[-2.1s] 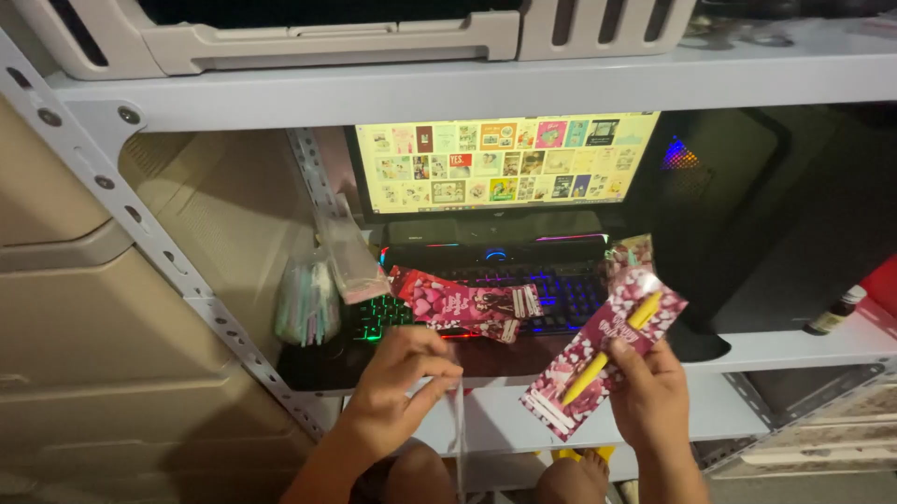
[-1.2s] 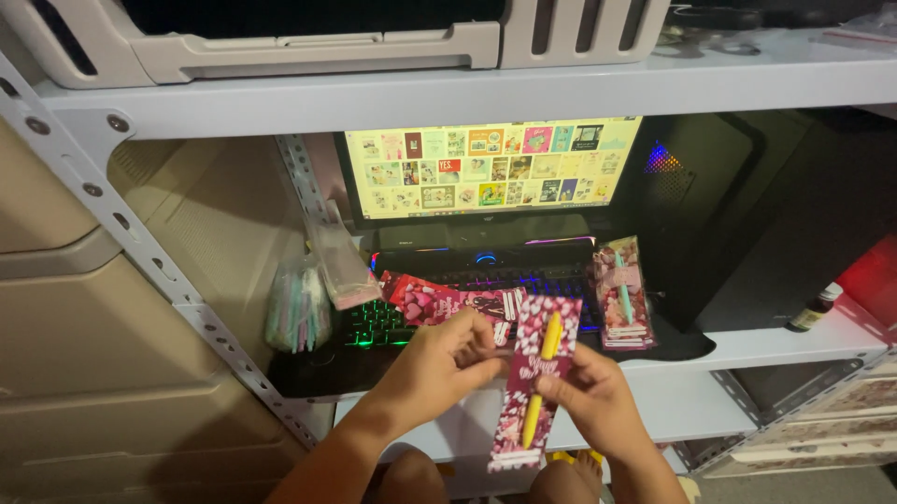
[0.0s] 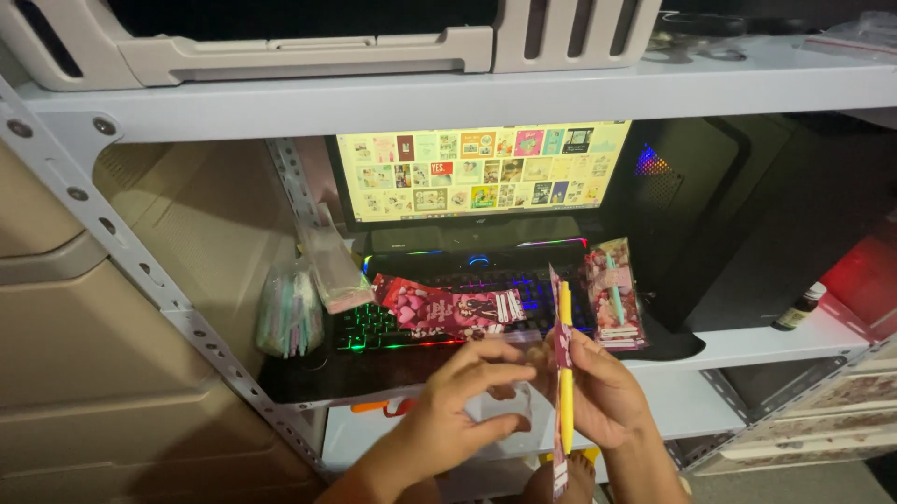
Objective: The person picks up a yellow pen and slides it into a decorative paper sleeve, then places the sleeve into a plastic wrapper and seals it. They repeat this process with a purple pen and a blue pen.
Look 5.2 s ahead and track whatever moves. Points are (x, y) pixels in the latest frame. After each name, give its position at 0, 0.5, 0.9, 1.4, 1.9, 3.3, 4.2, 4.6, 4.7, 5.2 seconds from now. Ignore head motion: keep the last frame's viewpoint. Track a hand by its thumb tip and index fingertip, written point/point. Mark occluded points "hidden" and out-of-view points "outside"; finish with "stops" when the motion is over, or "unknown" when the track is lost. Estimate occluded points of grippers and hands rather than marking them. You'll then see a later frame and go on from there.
pink heart-patterned card with yellow pen: (562, 381) (562, 381) (565, 378) (553, 383) (563, 369) (539, 375) (607, 301) (575, 310) (577, 309) (582, 303)
clear plastic wrapper: (510, 409) (520, 395) (514, 395) (516, 388) (518, 384) (503, 387) (506, 386) (506, 395) stops
left hand: (521, 419)/(530, 372) (516, 397)/(519, 394) (486, 396)/(483, 396) (514, 395)/(500, 389) (408, 393)/(400, 393) (397, 412)/(412, 397) (508, 364)/(506, 362) (506, 364)/(487, 364) (509, 366)/(489, 363) (517, 365)/(492, 360)
right hand: (570, 343)/(560, 336) (570, 350)/(556, 347) (570, 345)/(553, 342) (562, 355)/(544, 349) (573, 340)/(556, 334) (553, 345)/(532, 335) (629, 297)/(633, 277) (595, 296)/(598, 287) (594, 292)/(597, 286) (587, 291)/(593, 280)

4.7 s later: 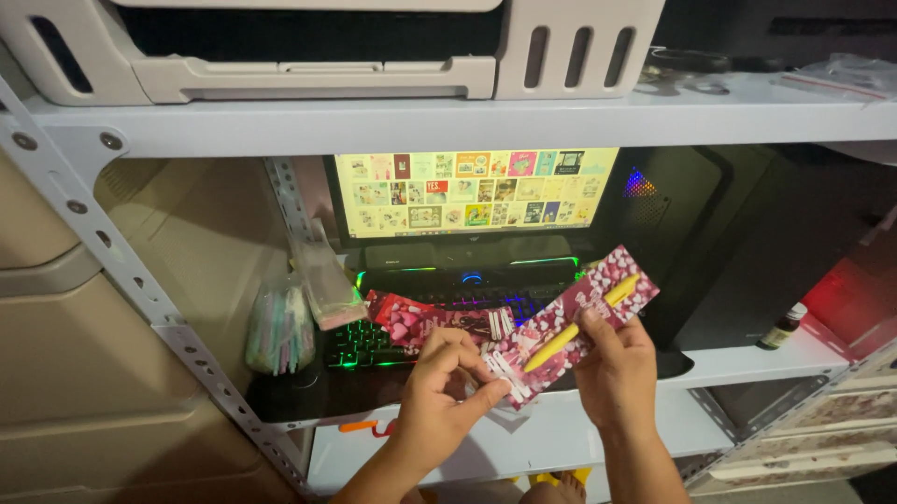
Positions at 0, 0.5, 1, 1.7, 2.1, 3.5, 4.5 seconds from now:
pink heart-patterned card with yellow pen: (572, 328) (576, 322) (584, 326) (562, 334) (544, 340) (525, 363) (500, 378)
clear plastic wrapper: (502, 416) (499, 415) (499, 417) (494, 427) (485, 425) (477, 436) (473, 427)
right hand: (588, 312)/(591, 305) (582, 310)/(587, 300) (592, 315)/(607, 321) (566, 317)/(565, 309) (544, 325)/(546, 315) (515, 358)/(527, 355) (514, 355)/(520, 374)

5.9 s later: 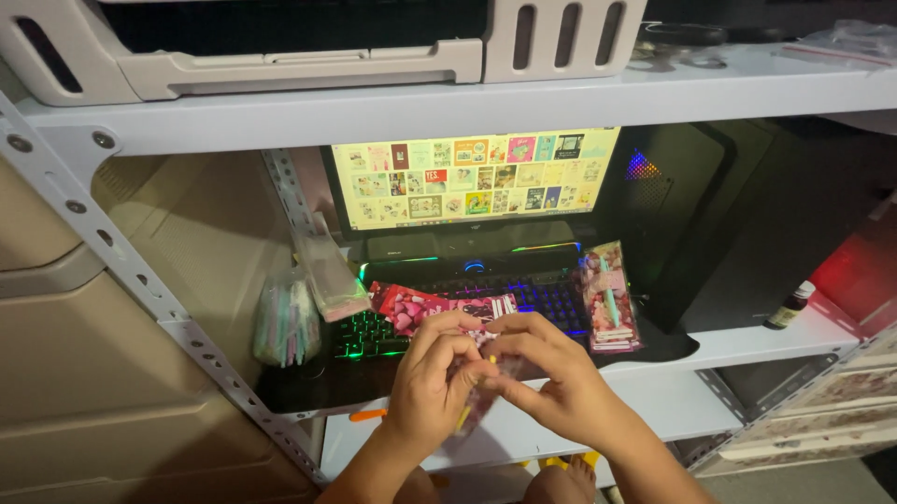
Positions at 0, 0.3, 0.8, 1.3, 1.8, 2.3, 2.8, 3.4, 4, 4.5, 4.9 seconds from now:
pink heart-patterned card with yellow pen: (481, 384) (476, 400) (475, 427) (465, 414) (462, 431) (487, 378) (510, 358) (505, 417) (493, 429) (489, 424) (495, 435)
clear plastic wrapper: (474, 403) (473, 407) (475, 425) (466, 409) (465, 420) (490, 370) (511, 349) (503, 408) (493, 416) (489, 414) (495, 422)
left hand: (486, 359)/(476, 358) (485, 360)/(475, 359) (484, 365)/(472, 361) (491, 343)/(477, 348) (492, 312)/(482, 319) (496, 396)/(494, 351) (492, 409)/(502, 392) (483, 395)/(488, 387) (475, 374)/(483, 376) (481, 371)/(479, 353) (478, 372)/(478, 359)
right hand: (488, 381)/(486, 355) (482, 376)/(479, 367) (491, 367)/(484, 366) (496, 352)/(494, 356) (491, 332)/(479, 331) (529, 280)/(524, 287) (549, 258)/(564, 236) (508, 366)/(503, 369) (509, 373)/(506, 383) (505, 376)/(502, 382) (515, 375)/(508, 377)

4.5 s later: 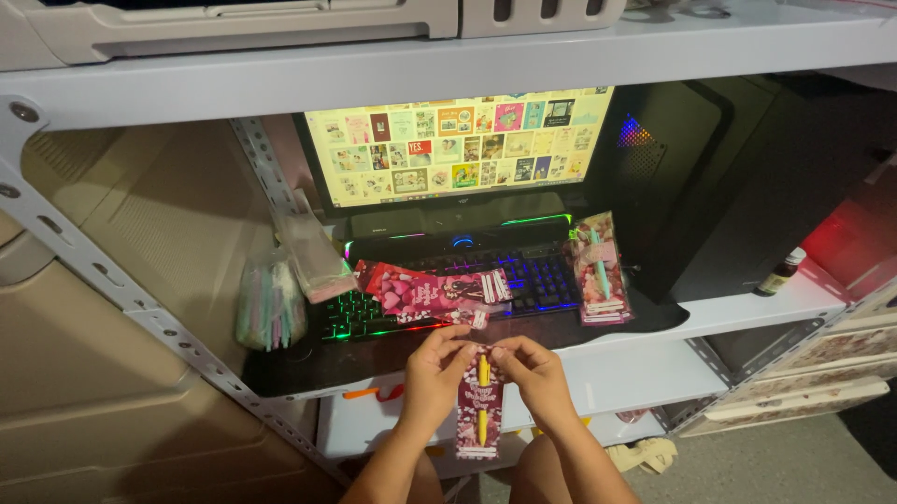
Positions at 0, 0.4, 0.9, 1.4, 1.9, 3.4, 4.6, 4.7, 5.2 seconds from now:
pink heart-patterned card with yellow pen: (481, 400) (487, 412) (502, 400) (505, 414) (505, 416) (524, 397) (498, 415) (491, 413) (488, 379)
clear plastic wrapper: (481, 391) (487, 399) (500, 393) (502, 408) (502, 412) (520, 388) (498, 405) (492, 401) (489, 368)
left hand: (472, 348)/(470, 330) (469, 350)/(468, 337) (475, 338)/(497, 352) (511, 377)/(509, 374) (509, 376)/(499, 383) (347, 424)/(341, 403) (478, 364)/(456, 367) (473, 359)/(463, 363) (472, 358)/(475, 346)
right hand: (497, 352)/(494, 358) (506, 351)/(500, 353) (502, 371)/(496, 370) (505, 377)/(503, 381) (503, 380)/(506, 382) (530, 353)/(528, 361) (527, 343)/(523, 332) (524, 353)/(536, 338) (512, 356)/(511, 346)

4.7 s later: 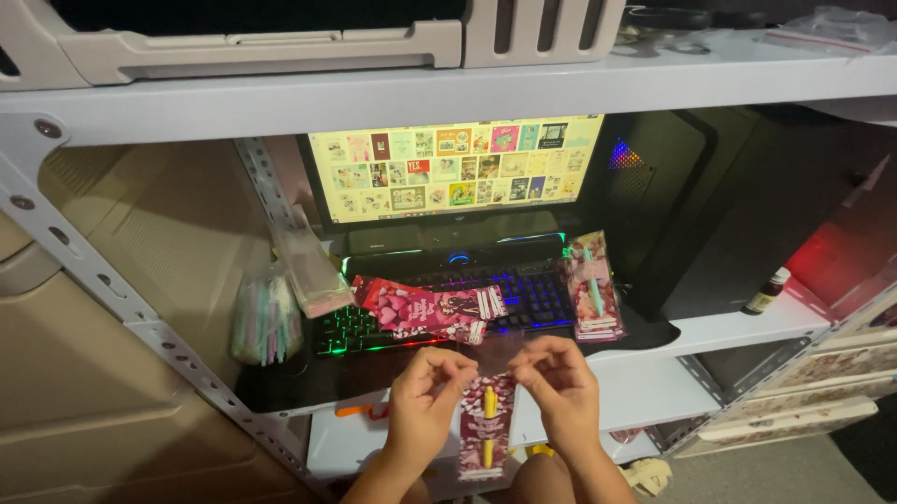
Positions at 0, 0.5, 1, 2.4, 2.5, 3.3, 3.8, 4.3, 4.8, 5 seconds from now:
pink heart-patterned card with yellow pen: (486, 426) (484, 392) (488, 391) (493, 417) (491, 414) (484, 407) (470, 413) (488, 403) (488, 406) (501, 403)
clear plastic wrapper: (488, 414) (485, 381) (488, 388) (493, 414) (491, 411) (484, 404) (470, 410) (488, 402) (487, 403) (501, 400)
left hand: (469, 372)/(459, 376) (469, 371)/(471, 359) (460, 365)/(468, 348) (457, 324)/(465, 337) (454, 325)/(464, 335) (445, 369)/(445, 342) (444, 360)/(453, 358) (430, 362)/(445, 351) (454, 377)/(457, 376) (445, 382)/(450, 387)
right hand: (519, 367)/(530, 352) (507, 370)/(506, 359) (508, 366)/(506, 348) (507, 328)/(503, 335) (506, 327)/(502, 334) (500, 325)/(500, 336) (502, 335)/(486, 330) (506, 348)/(501, 354) (504, 349)/(500, 356) (518, 342)/(514, 354)

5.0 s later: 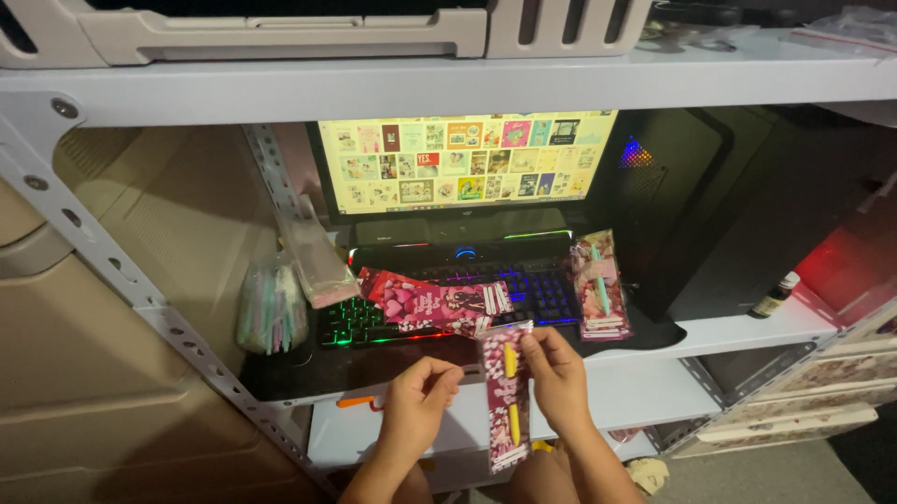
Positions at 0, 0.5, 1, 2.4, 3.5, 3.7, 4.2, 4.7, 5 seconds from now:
pink heart-patterned card with yellow pen: (509, 398) (539, 420) (502, 427) (487, 425) (483, 435) (485, 436) (485, 433) (486, 436) (485, 441)
clear plastic wrapper: (509, 395) (539, 417) (502, 424) (487, 422) (484, 432) (486, 432) (488, 423) (487, 425) (486, 430)
left hand: (453, 375)/(458, 381) (458, 405)/(448, 399) (475, 353)/(469, 365) (496, 414)/(496, 384) (498, 424)/(504, 411) (501, 427)/(503, 421) (499, 422)/(501, 409) (497, 411)/(499, 387) (484, 385)/(486, 373)
right hand: (527, 338)/(523, 349) (516, 352)/(501, 357) (512, 361)/(461, 382) (516, 394)/(533, 361) (539, 393)/(521, 383) (541, 379)/(533, 379) (542, 354)/(535, 357) (528, 370)/(533, 340) (521, 373)/(520, 356)

